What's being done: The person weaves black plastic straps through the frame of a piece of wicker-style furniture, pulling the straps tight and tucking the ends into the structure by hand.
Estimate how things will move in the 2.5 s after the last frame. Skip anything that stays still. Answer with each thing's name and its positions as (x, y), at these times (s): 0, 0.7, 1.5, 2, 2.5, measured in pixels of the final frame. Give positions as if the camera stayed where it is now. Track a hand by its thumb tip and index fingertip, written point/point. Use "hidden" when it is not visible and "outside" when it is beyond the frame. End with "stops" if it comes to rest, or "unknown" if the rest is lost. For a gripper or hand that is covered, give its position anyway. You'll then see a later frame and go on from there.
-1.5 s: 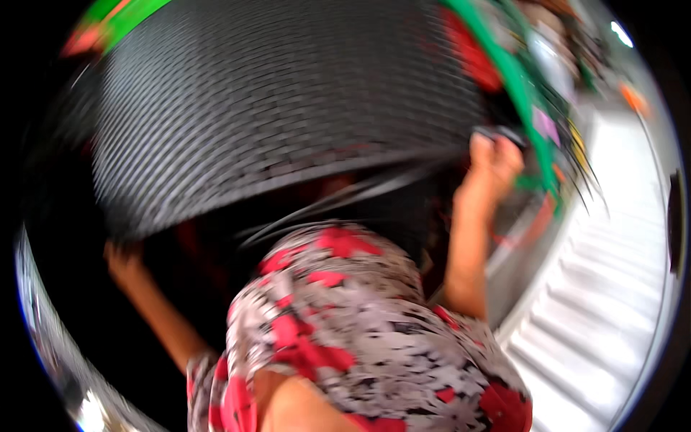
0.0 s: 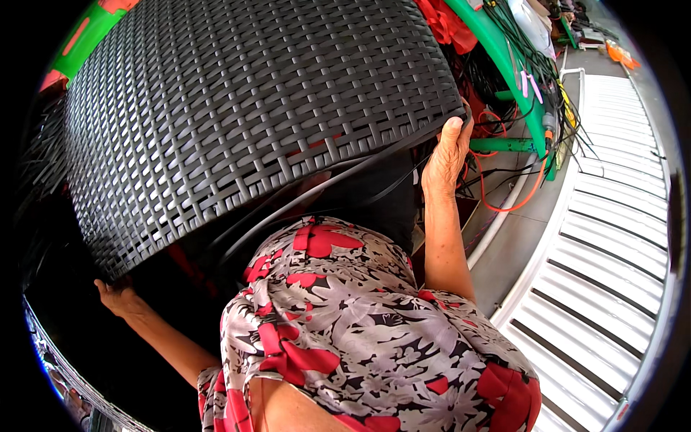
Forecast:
black woven wicker furniture panel: (248, 97) (228, 119) (178, 151) (180, 149) (173, 79)
left hand: (99, 277)/(106, 269) (95, 265)/(102, 256) (209, 203)/(218, 185) (212, 191)/(216, 184) (182, 216)/(229, 171)
right hand: (458, 116)/(457, 96) (466, 108)/(465, 95) (247, 176)/(213, 131) (229, 184)/(194, 128) (222, 195)/(193, 149)

